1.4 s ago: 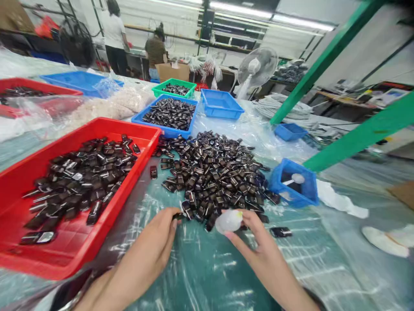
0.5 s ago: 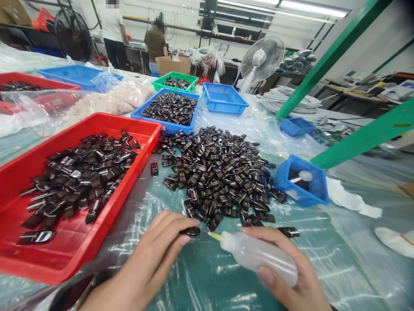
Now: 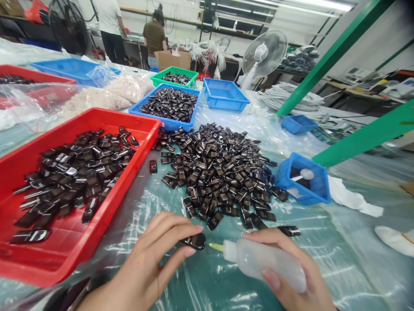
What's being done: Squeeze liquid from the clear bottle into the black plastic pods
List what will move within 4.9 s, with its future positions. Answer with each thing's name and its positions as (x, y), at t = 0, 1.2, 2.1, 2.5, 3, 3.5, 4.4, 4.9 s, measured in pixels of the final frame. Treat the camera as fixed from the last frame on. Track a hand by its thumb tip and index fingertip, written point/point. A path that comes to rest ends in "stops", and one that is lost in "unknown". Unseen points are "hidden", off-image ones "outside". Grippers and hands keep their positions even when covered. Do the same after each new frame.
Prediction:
clear squeeze bottle with yellow tip: (267, 263) (262, 262) (267, 268) (267, 267) (266, 265) (246, 235) (243, 223) (243, 223)
black plastic pod: (194, 241) (197, 254) (199, 258) (198, 258) (198, 258) (179, 229) (173, 222) (174, 227)
left hand: (189, 244)/(203, 230) (192, 259)/(206, 246) (192, 269)/(208, 241) (193, 269)/(209, 242) (193, 269)/(208, 242) (174, 236)/(189, 215) (171, 229)/(183, 208) (171, 235)/(183, 215)
right hand: (265, 262)/(247, 241) (262, 261)/(244, 244) (270, 274)/(249, 247) (269, 272)/(248, 246) (265, 269)/(247, 244) (247, 240)/(236, 221) (199, 220)/(191, 219) (199, 223)/(193, 225)

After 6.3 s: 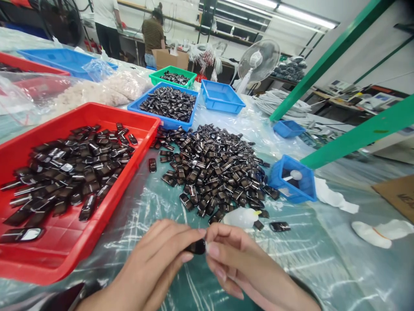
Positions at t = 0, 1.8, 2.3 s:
clear squeeze bottle with yellow tip: (241, 219) (241, 219) (249, 207)
left hand: (185, 252)/(206, 237) (190, 204)/(193, 192) (194, 217)/(199, 226)
right hand: (202, 245)/(207, 248) (328, 262)/(307, 215) (247, 210)/(245, 197)

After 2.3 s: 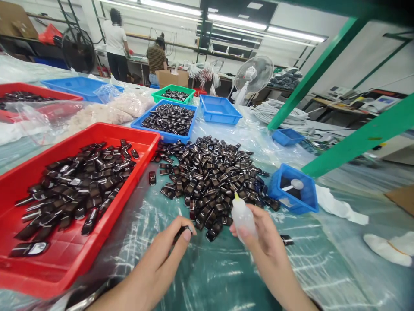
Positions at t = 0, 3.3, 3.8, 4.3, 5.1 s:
clear squeeze bottle with yellow tip: (243, 219) hidden (262, 270) (260, 256) (232, 231)
black plastic pod: (182, 233) (200, 248) (201, 252) (197, 245) (186, 229)
left hand: (189, 229)/(195, 239) (190, 252)/(206, 234) (193, 255)/(206, 241) (187, 247)/(202, 234) (186, 234)/(193, 223)

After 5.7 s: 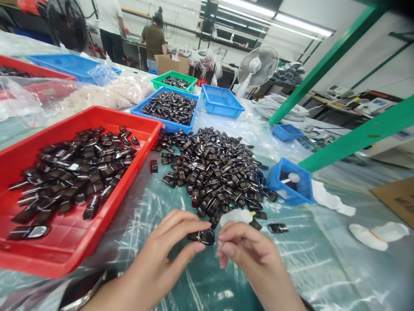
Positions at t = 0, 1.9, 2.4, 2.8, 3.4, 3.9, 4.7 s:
heap of black plastic pods: (214, 171) (222, 179) (200, 167) (206, 170) (204, 171) (204, 171) (208, 177)
left hand: (200, 241)/(212, 229) (186, 192)/(182, 175) unknown
right hand: (224, 244)/(223, 242) (204, 143)/(194, 141) (154, 138)/(151, 132) (160, 154)/(157, 148) (184, 140)/(182, 134) (179, 145)/(178, 138) (201, 140)/(199, 135)

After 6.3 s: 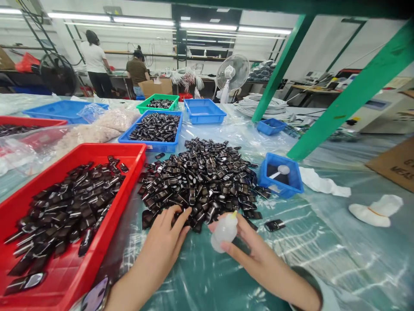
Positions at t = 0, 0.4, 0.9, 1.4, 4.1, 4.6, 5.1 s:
clear squeeze bottle with yellow tip: (224, 232) (238, 233) (247, 238) (226, 237) hidden hidden (246, 252)
black plastic pod: hidden hidden (182, 232) (179, 239) (196, 268) (195, 266) (186, 248)
left hand: (180, 223)/(189, 210) (174, 232)/(193, 225) (183, 231)/(191, 237) (187, 233)/(191, 249) (193, 284)/(201, 251) (201, 274)/(204, 262) (193, 252)/(196, 246)
right hand: (223, 239)/(215, 221) (235, 238)/(228, 218) (252, 241)/(243, 222) (227, 242)/(218, 222) unknown

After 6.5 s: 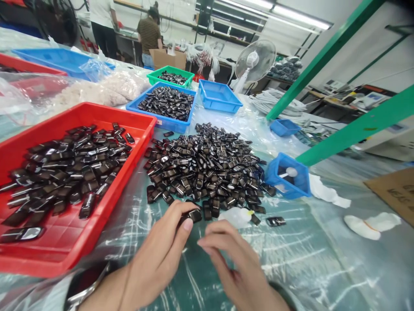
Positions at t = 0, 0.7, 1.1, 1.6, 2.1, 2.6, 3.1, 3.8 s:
clear squeeze bottle with yellow tip: (235, 217) (235, 217) (235, 217) (235, 217) (235, 217) (235, 221) (234, 228) (256, 252)
black plastic pod: (191, 216) (202, 242) (204, 243) (203, 249) hidden hidden hidden hidden
black plastic pod: hidden hidden hidden hidden hidden hidden (180, 225) (191, 229)
left hand: (188, 221)/(197, 210) (195, 247)/(211, 236) (195, 247)/(209, 239) (195, 256)/(210, 240) unknown
right hand: (210, 241)/(197, 245) (218, 233)/(216, 241) (219, 236)/(217, 244) (211, 241)/(209, 240) (288, 248)/(268, 256) (230, 227)/(234, 207) (233, 228)/(233, 209) (247, 259)/(240, 233)

